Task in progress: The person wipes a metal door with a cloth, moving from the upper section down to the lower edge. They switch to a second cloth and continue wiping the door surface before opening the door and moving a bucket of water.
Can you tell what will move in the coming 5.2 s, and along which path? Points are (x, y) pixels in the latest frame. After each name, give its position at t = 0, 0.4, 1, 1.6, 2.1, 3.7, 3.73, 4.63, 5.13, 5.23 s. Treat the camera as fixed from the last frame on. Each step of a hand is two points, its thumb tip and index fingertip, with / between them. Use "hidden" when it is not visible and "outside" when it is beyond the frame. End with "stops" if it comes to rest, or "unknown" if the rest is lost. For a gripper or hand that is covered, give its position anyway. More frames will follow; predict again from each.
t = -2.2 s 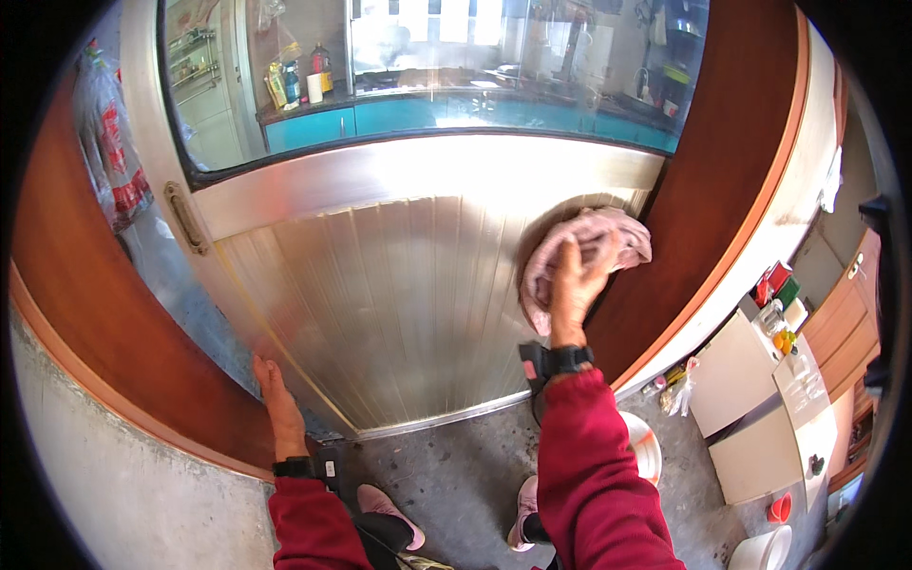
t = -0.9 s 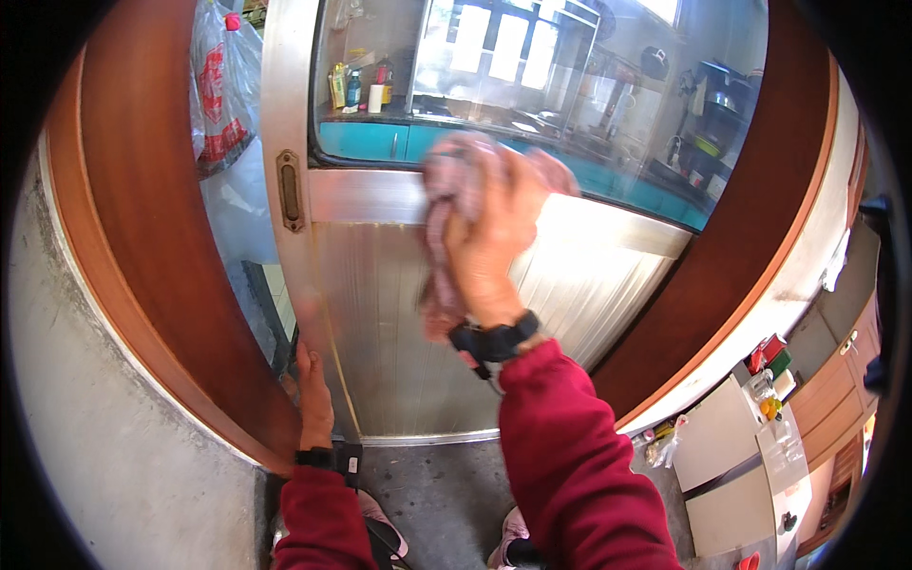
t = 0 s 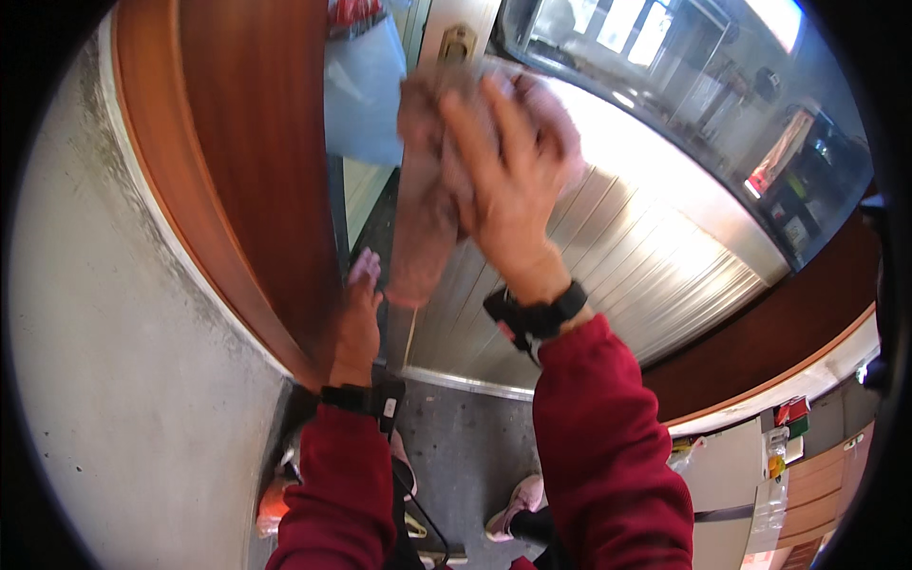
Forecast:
pink cloth: (463, 157) (411, 317) (420, 383) (493, 237) (476, 300) (608, 238) (605, 236) (603, 273) (493, 387) (492, 391)
left hand: (363, 274)/(370, 257) (330, 278)/(344, 258) (350, 294)/(363, 282) (345, 293)/(354, 286) (358, 287)/(365, 280) (381, 280)/(373, 269) (380, 281)/(373, 269) (372, 280)/(367, 267) stops
right hand: (449, 166)/(449, 111) (400, 325)/(386, 309) (418, 403)/(401, 385) (456, 253)/(461, 215) (466, 313)/(453, 287) (607, 265)/(636, 241) (594, 268)/(626, 241) (599, 278)/(657, 274) (488, 381)/(501, 382) (485, 386)/(495, 387)

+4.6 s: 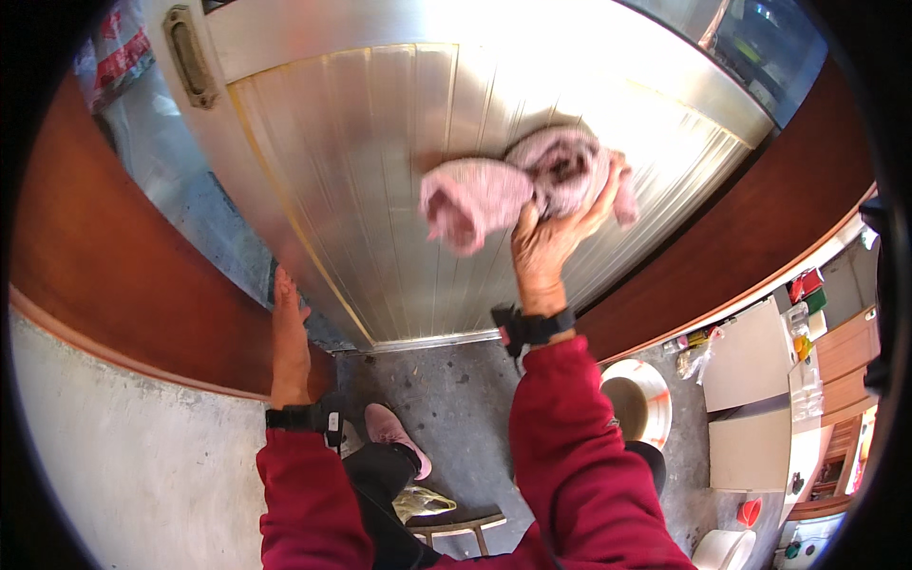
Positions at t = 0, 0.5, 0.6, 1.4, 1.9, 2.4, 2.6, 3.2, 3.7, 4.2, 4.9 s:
pink cloth: (524, 182) (476, 334) (476, 338) (548, 289) (540, 316) (546, 331) (545, 332) (412, 215) (400, 358) (413, 287) (433, 301)
left hand: (278, 284)/(281, 268) (275, 289)/(272, 265) (275, 289)/(272, 265) (264, 289)/(263, 267) (259, 288)/(261, 263) (257, 287)/(256, 263) (259, 291)/(257, 267) (270, 288)/(275, 267) stops
right hand: (524, 190)/(596, 163) (468, 330)/(483, 326) (467, 336)/(479, 332) (541, 279)/(568, 275) (534, 320)/(566, 310) (551, 322)/(555, 316) (546, 329)/(546, 327) (382, 262)/(386, 238) (401, 361)/(395, 344) (414, 305)/(413, 293) (420, 324)/(454, 305)

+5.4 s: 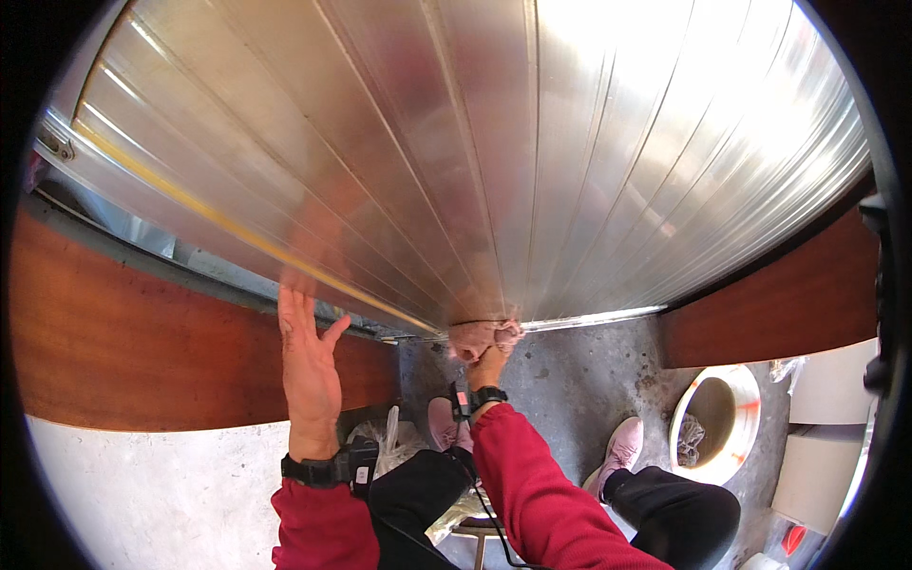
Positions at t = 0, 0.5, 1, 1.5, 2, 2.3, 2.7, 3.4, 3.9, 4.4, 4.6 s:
pink cloth: (484, 338) (534, 329) (565, 273) (620, 337) (660, 351) (656, 387) (669, 430) (718, 434) (723, 437) (730, 421) (755, 405)
metal sliding door with glass window: (477, 150) (477, 150) (477, 150) (506, 88) (522, 80) (590, 73) (698, 81) (797, 130) (815, 136) (826, 136) (789, 220)
left hand: (275, 315)/(288, 271) (278, 313)/(288, 269) (292, 303)/(296, 272) (332, 279)/(320, 259) (360, 277)/(335, 254) (415, 270)/(377, 248) (513, 270)/(462, 234) (708, 271)/(661, 217) (762, 267)/(707, 213) (751, 258)/(704, 227) (732, 336)/(697, 303)
right hand: (484, 333)/(503, 323) (538, 327)/(537, 317) (579, 281)/(631, 263) (623, 337)/(634, 316) (674, 346)/(678, 319) (674, 390)/(681, 350) (685, 439)/(698, 396) (734, 444)/(745, 402) (735, 448)/(746, 412) (746, 431)/(759, 391) (766, 419)/(783, 384)

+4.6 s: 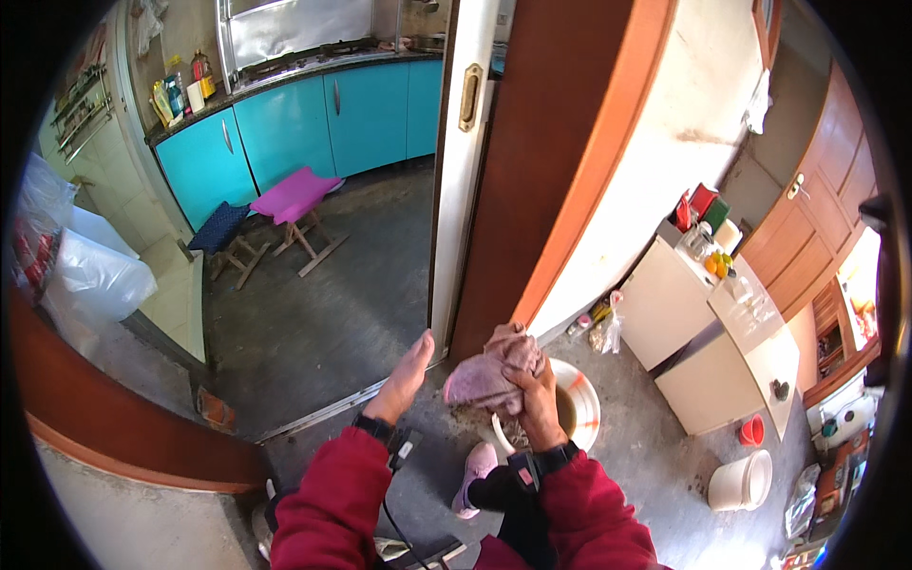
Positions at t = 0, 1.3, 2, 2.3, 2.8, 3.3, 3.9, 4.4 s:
pink cloth: (492, 370) (362, 430) (427, 455) (441, 472) (466, 475) (456, 479) (352, 468) (253, 403)
white basin with red markings: (559, 410) (545, 415) (514, 441) (512, 445) (515, 446) (501, 456) (401, 436) (318, 359)
left hand: (427, 337)/(423, 331) (345, 430)/(347, 408) (421, 448)/(425, 437) (437, 463)/(440, 459) (460, 470)/(465, 462) (445, 476)/(449, 471) (330, 467)/(341, 463) (228, 405)/(242, 395)
right hand: (505, 374)/(516, 346) (527, 459)/(522, 461) (473, 485)/(465, 484) (490, 478)/(487, 484) (568, 431)/(581, 435) (566, 440)/(570, 456) (488, 427)/(494, 438) (438, 368)/(443, 368)

